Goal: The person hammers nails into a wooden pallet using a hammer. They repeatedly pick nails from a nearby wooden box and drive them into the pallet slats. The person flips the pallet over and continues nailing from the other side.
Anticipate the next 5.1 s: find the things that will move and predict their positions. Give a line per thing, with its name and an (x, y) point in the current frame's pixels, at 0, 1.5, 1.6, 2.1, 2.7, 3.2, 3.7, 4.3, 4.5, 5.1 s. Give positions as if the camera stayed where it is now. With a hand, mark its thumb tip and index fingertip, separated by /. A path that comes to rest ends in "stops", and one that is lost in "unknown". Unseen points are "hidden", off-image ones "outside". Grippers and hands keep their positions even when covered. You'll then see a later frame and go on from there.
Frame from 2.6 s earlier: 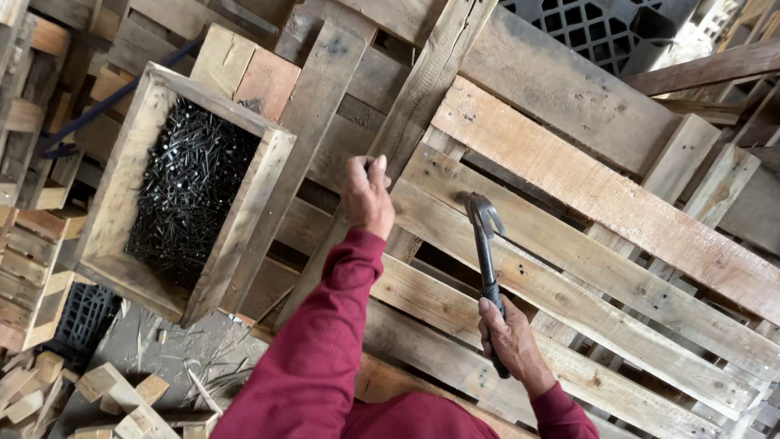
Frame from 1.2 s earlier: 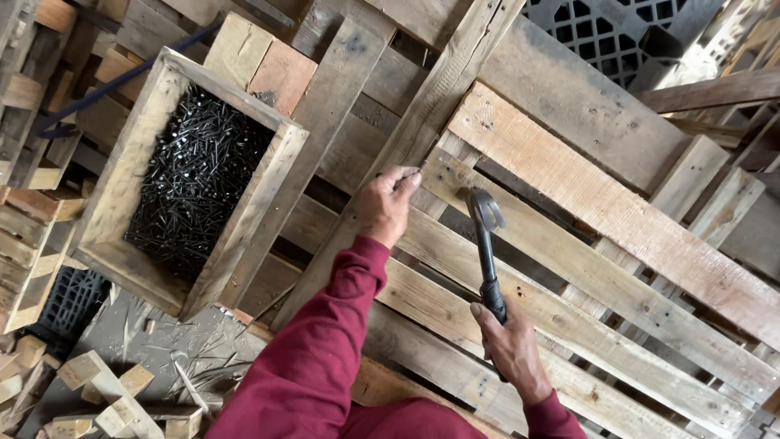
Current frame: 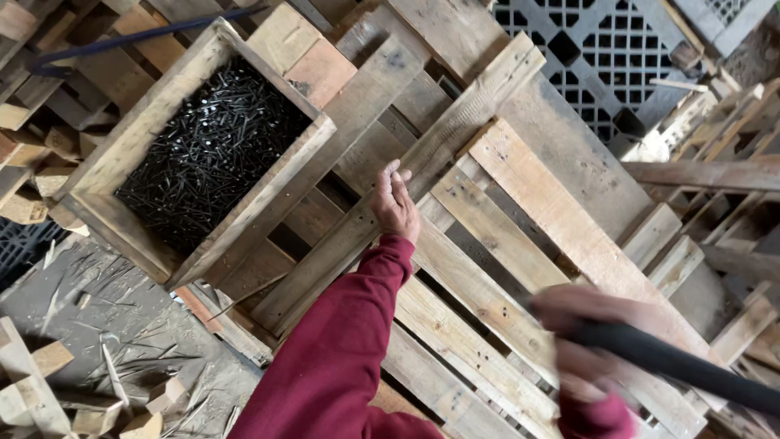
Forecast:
claw hammer with black grip: (713, 378) (479, 328) (463, 322) (459, 323) (473, 303) (476, 307) (435, 338) (682, 424) (464, 297) (488, 271)
few dark nails: hidden hidden (390, 228) (395, 219) (405, 220) (392, 221) (349, 244) (375, 225) stops
left hand: (396, 164)/(398, 153) (400, 213)/(403, 216) (397, 225)/(402, 224) (416, 216)/(409, 209) (425, 215)/(428, 208) (414, 225)/(414, 211) (381, 246)/(377, 239) (400, 222)/(395, 217) (402, 220)/(390, 216) (400, 211)/(379, 212)
right hand: (574, 332)/(556, 303) (470, 350)/(467, 349) (456, 352)/(456, 354) (449, 354)/(451, 363) (463, 344)/(457, 342) (465, 340)/(456, 344) (431, 381)/(428, 387) (608, 394)/(575, 356) (482, 306)/(472, 307) (492, 313)/(482, 332)

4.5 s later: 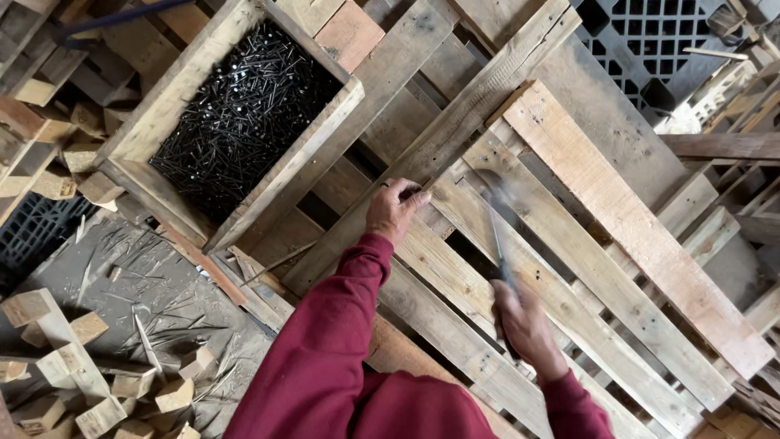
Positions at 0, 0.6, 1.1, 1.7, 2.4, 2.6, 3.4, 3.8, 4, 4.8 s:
claw hammer with black grip: (505, 262) (528, 237) (478, 267) (502, 322) (503, 313) (508, 307) (526, 261) (490, 268) (724, 380) (532, 240)
few dark nails: (406, 193) (404, 190) (377, 189) (394, 231) (380, 200) (419, 191) (427, 190) hidden hidden hidden
left hand: (434, 190)/(420, 187) (432, 181)/(410, 183) (383, 190)/(381, 173) (405, 235)/(409, 224) (394, 215)/(394, 213) (435, 193)/(436, 186) (444, 188)/(448, 176) (403, 180)/(396, 177) stops
right hand: (524, 271)/(512, 273) (533, 279)/(521, 299) (476, 308)/(473, 311) (472, 323)/(474, 321) (479, 318)/(472, 318) (479, 327)/(472, 321) (518, 302)/(503, 303) (491, 283)/(487, 300) (594, 320)/(562, 304) (537, 274)/(520, 289)

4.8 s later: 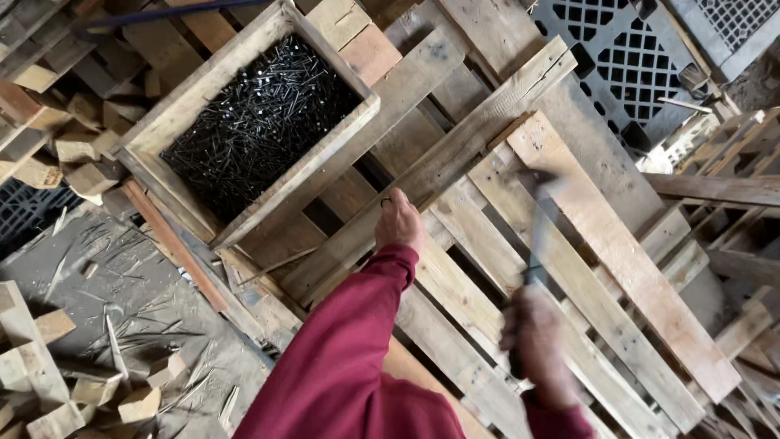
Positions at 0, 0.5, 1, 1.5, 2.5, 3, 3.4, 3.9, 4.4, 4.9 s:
claw hammer with black grip: (534, 262) (493, 273) (487, 275) (522, 245) (326, 210) stops
handful of dark nails: hidden hidden hidden hidden hidden (216, 150) (225, 126) (194, 147) (198, 152) (211, 151)
left hand: (407, 200)/(401, 198) (408, 198)/(403, 199) (409, 187)/(405, 186) (257, 150)/(226, 134) (161, 174)/(143, 171) (161, 171)/(144, 171) (195, 93)/(223, 99) (144, 114)/(164, 118) (142, 115)/(144, 107) (165, 113)/(188, 108)
right hand: (535, 296)/(516, 310) (493, 308)/(489, 321) (490, 302)/(483, 315) (509, 279)/(526, 268) (191, 188)/(167, 162) (187, 159)/(186, 150) (200, 138)/(205, 138) (216, 116)/(205, 108) (213, 154)/(219, 149) (316, 173)/(316, 175)

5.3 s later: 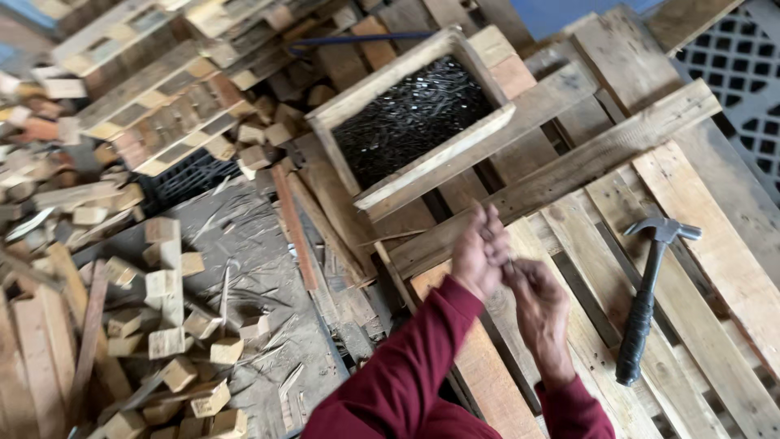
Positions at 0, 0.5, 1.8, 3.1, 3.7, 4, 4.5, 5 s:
claw hammer with black grip: (645, 296) (645, 296) (640, 299) (531, 348) (547, 345) (534, 317) (538, 321) (515, 360)
handful of dark nails: (497, 254) (514, 326) (492, 261) (500, 232) (511, 244) (509, 241) (508, 240) (471, 255)
left hand: (470, 202)/(491, 214) (528, 290)/(541, 315) (518, 259)/(514, 263) (522, 236)/(523, 233) (527, 238)/(533, 230) (529, 240)/(534, 232) (533, 238)/(536, 232) (493, 264)/(484, 254)
right hand: (515, 273)/(512, 268) (559, 382)/(557, 379) (608, 335)/(651, 341) (510, 369)/(506, 378) (523, 366)/(517, 369) (522, 345)/(519, 356) (532, 347)/(533, 364) (501, 373)/(495, 388)

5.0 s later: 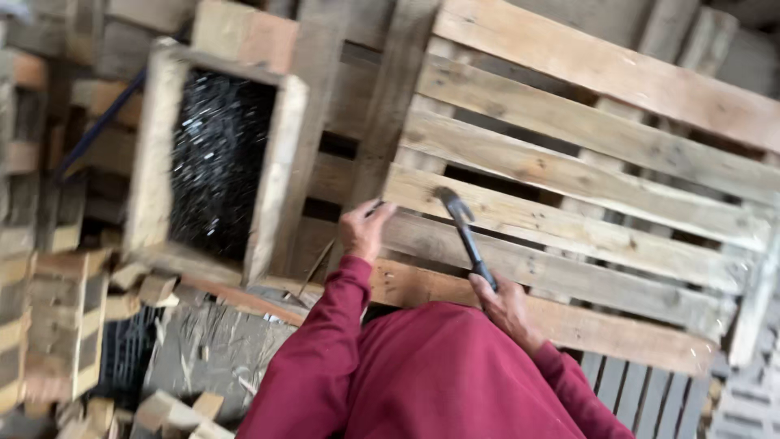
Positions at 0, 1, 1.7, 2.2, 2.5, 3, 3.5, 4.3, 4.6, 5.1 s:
claw hammer with black grip: (473, 254) (463, 264) (473, 237) (465, 198) (685, 119) (687, 177) (517, 185) (493, 214) (494, 227) (477, 199)
handful of dark nails: (373, 209) (364, 219) (369, 202) (364, 187) (364, 187) (364, 186) (366, 195) (370, 208) (372, 185) (371, 183)
left hand: (394, 201)/(382, 196) (383, 205)/(381, 204) (386, 186)/(382, 188) (383, 168)/(376, 183) (386, 169)/(382, 185) (386, 167)/(378, 185) (343, 166)/(352, 164) (363, 185)/(371, 192) (385, 164)/(381, 157) (374, 165)/(365, 152)
right hand: (471, 273)/(477, 284) (464, 289)/(472, 297) (476, 261)/(479, 275) (464, 217)/(478, 229) (716, 185)/(674, 167) (653, 231)/(615, 165) (507, 230)/(499, 226) (498, 253)/(500, 251) (500, 255)/(501, 263) (495, 233)/(487, 243)

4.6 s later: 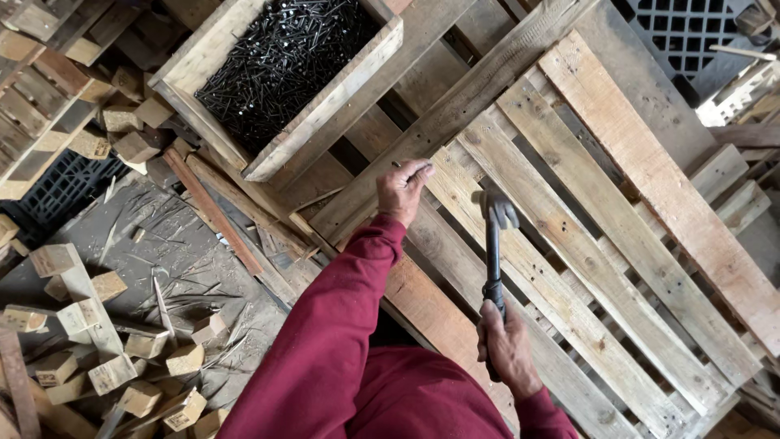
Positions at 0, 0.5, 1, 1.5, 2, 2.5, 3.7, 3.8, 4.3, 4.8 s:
claw hammer with black grip: (494, 274) (506, 234) (553, 198) (735, 235) (531, 257) (486, 288) (439, 304) (442, 298) (454, 282) (461, 290)
handful of dark nails: (412, 174) (412, 172) hidden hidden hidden (375, 205) (393, 201) (393, 202) (397, 207) (367, 194)
left hand: (435, 162)/(434, 154) (424, 158)/(424, 142) (371, 132)/(368, 137) (365, 126)/(369, 139) (358, 129)/(373, 133) (368, 187)/(370, 185) (418, 196)/(415, 194) (414, 193)/(415, 195) (421, 205)/(423, 199) (390, 186)/(394, 187)
right hand: (487, 302)/(481, 311) (509, 271)/(490, 280) (552, 260)/(528, 268) (623, 235)/(594, 236) (520, 293)/(513, 296) (474, 327)/(464, 323) (430, 327)/(427, 335) (436, 328)/(428, 336) (443, 318)/(434, 325) (449, 324)/(437, 337)

